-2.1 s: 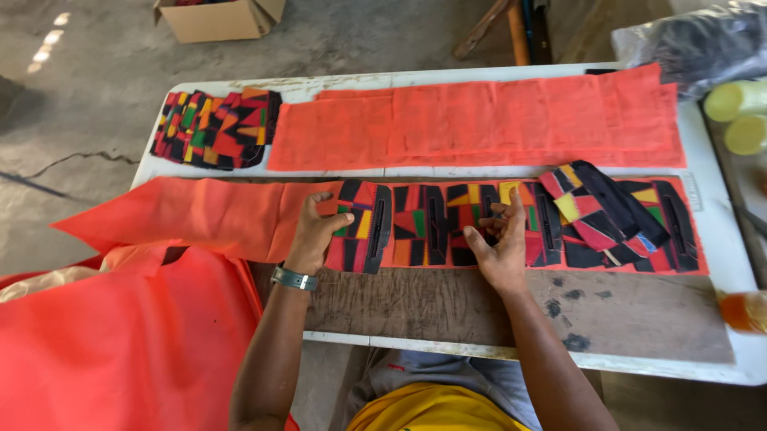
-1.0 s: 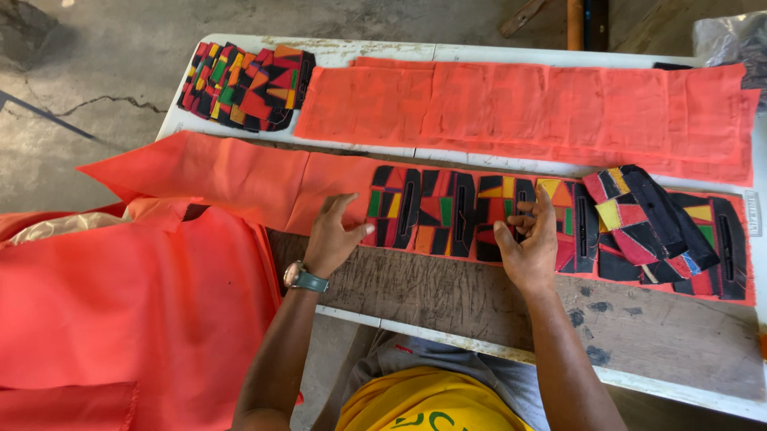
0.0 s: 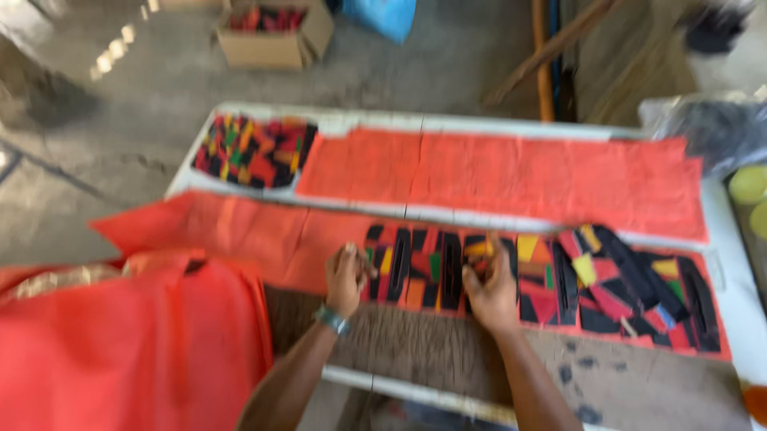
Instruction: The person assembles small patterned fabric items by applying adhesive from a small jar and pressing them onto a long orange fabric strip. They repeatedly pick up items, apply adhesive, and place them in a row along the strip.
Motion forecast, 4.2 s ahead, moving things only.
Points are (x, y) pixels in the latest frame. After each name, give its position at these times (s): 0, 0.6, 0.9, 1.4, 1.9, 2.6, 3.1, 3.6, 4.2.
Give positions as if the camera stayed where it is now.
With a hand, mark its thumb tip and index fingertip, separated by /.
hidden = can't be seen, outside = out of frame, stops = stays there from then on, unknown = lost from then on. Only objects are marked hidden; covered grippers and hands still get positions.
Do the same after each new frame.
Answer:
left hand: (348, 243)/(362, 254) (373, 194)/(384, 206) (395, 179)/(409, 191) (418, 201)/(430, 214) (416, 231)/(428, 239) (373, 248)/(389, 257) (350, 233)/(366, 242) (374, 188)/(383, 200) (419, 173)/(428, 186)

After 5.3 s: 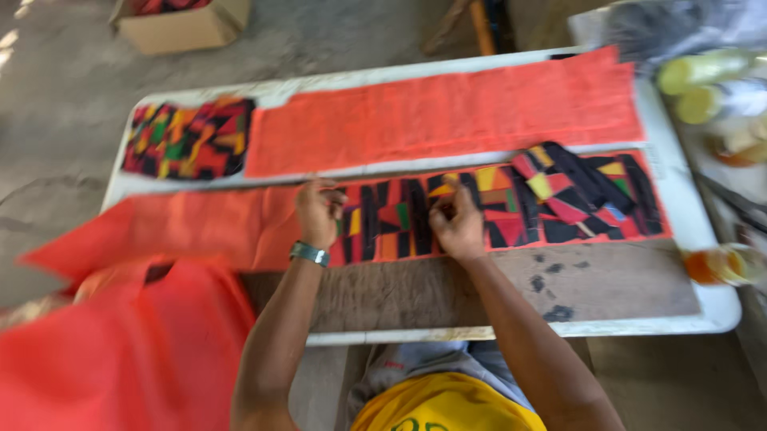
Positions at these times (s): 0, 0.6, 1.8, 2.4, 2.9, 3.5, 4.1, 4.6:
patchwork zipper panel with red, black and yellow patches: (557, 182) (557, 182) (572, 232) (605, 249) (594, 242) (590, 238) (598, 245) (600, 246)
left hand: (311, 180)/(329, 188) (381, 165)/(374, 165) (584, 194)/(590, 178) (621, 214)/(629, 198) (612, 274)/(630, 243) (596, 269)/(614, 269) (604, 278)/(626, 267) (596, 265)/(614, 246)
right hand: (434, 213)/(445, 180) (521, 195)/(565, 163) (603, 225)/(662, 183) (623, 255)/(745, 210) (731, 315)/outside (734, 262)/(766, 238) (746, 255)/outside (634, 295)/(678, 246)

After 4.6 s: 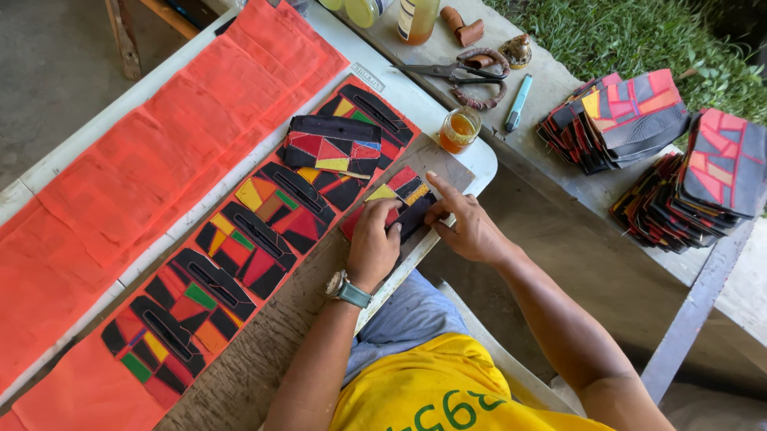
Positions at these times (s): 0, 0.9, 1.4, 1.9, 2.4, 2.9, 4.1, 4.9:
patchwork zipper panel with red, black and yellow patches: (389, 207) (391, 207) (391, 205) (418, 216) (422, 186) (421, 185) (421, 183) (425, 179)
left hand: (398, 225)/(396, 203) (436, 257)/(434, 224) (425, 242)/(423, 230) (419, 222)/(398, 195) (406, 206)/(421, 172) (410, 203)/(421, 168) (411, 203)/(419, 167) (415, 197)/(423, 163)
right hand: (437, 227)/(432, 172) (455, 230)/(428, 215) (472, 213)/(450, 202) (495, 140)/(466, 126) (509, 174)/(498, 121) (483, 234)/(460, 182) (500, 135)/(469, 103) (476, 256)/(456, 189)

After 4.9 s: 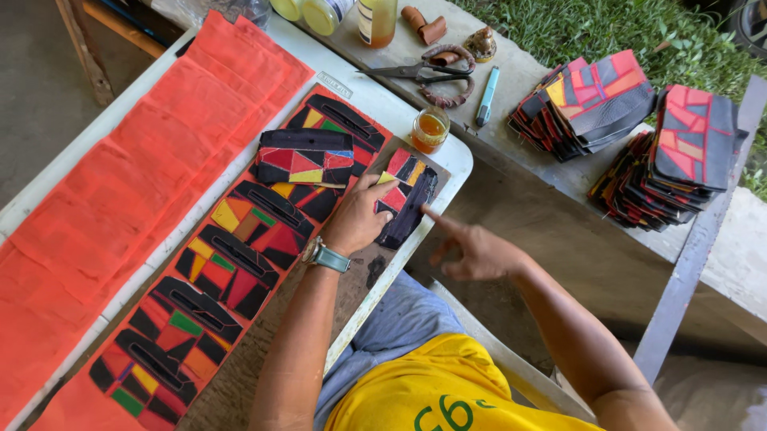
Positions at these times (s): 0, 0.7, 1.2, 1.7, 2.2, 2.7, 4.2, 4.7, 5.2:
patchwork zipper panel with red, black and yellow patches: (399, 198) (405, 199) (376, 200) (378, 186) (380, 192) (383, 192) (404, 206) stops
left hand: (390, 216)/(395, 181) (395, 218)/(400, 184) (358, 244)/(343, 215) (393, 223)/(394, 201) (396, 224)/(398, 204) (397, 223)/(397, 202) (395, 222)/(400, 187) (397, 217)/(402, 185) (390, 218)/(399, 182)
right hand: (455, 273)/(431, 205) (433, 276)/(405, 244) (438, 159)/(432, 139) (451, 245)/(435, 184) (443, 264)/(425, 205) (445, 269)/(413, 227) (465, 246)/(433, 200) (441, 220)/(436, 197) (441, 151)/(442, 133)

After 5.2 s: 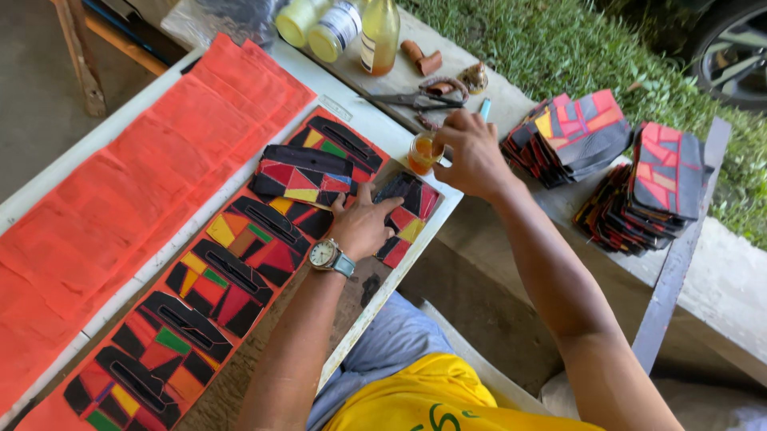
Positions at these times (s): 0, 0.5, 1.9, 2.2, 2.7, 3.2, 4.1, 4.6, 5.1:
patchwork zipper panel with red, black and yellow patches: (401, 217) (405, 217) (377, 207) (379, 207) (384, 206) (385, 210) (381, 207) (375, 209) (270, 229)
left hand: (391, 234)/(399, 199) (395, 233)/(400, 197) (378, 219)/(363, 211) (383, 219)/(367, 212) (386, 218)/(369, 206) (391, 220)/(371, 203) (384, 221)/(364, 207) (388, 218)/(384, 206) (257, 303)/(207, 262)
right hand: (440, 169)/(441, 152) (436, 273)/(422, 221) (435, 179)/(431, 154) (440, 259)/(419, 214) (427, 275)/(411, 259) (429, 174)/(427, 155) (437, 276)/(414, 226) (428, 254)/(414, 223) (307, 268)/(330, 203)

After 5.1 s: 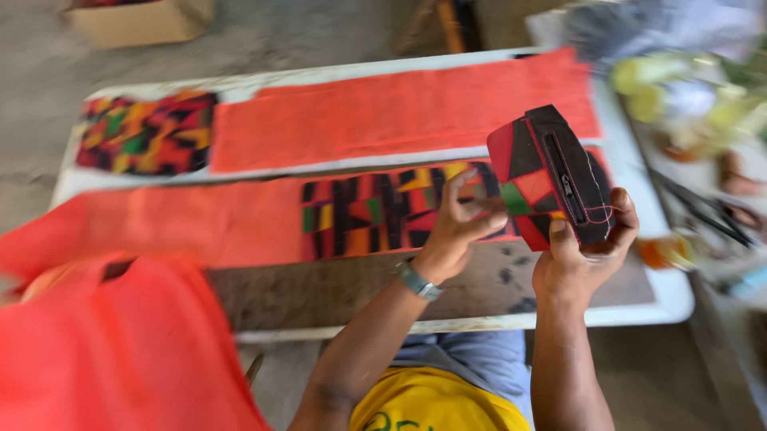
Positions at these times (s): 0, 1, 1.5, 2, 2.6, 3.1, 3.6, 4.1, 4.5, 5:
patchwork zipper panel with red, black and yellow patches: (551, 177) (264, 227) stops
left hand: (497, 216)/(476, 168) (265, 212)/(236, 189) (269, 212)/(241, 189) (246, 244)/(228, 226) (270, 266)/(230, 234) (260, 243)/(240, 224) (243, 219)/(266, 232) (212, 213)/(232, 222) (209, 167)/(235, 175) (245, 136)/(263, 146)
right hand: (559, 222)/(618, 194) (440, 231)/(469, 192) (440, 230)/(468, 192) (424, 229)/(447, 189) (393, 230)/(407, 188) (384, 200)/(396, 164) (382, 204)/(391, 172) (383, 202)/(391, 171) (382, 206)/(389, 176) (378, 207)/(386, 178)

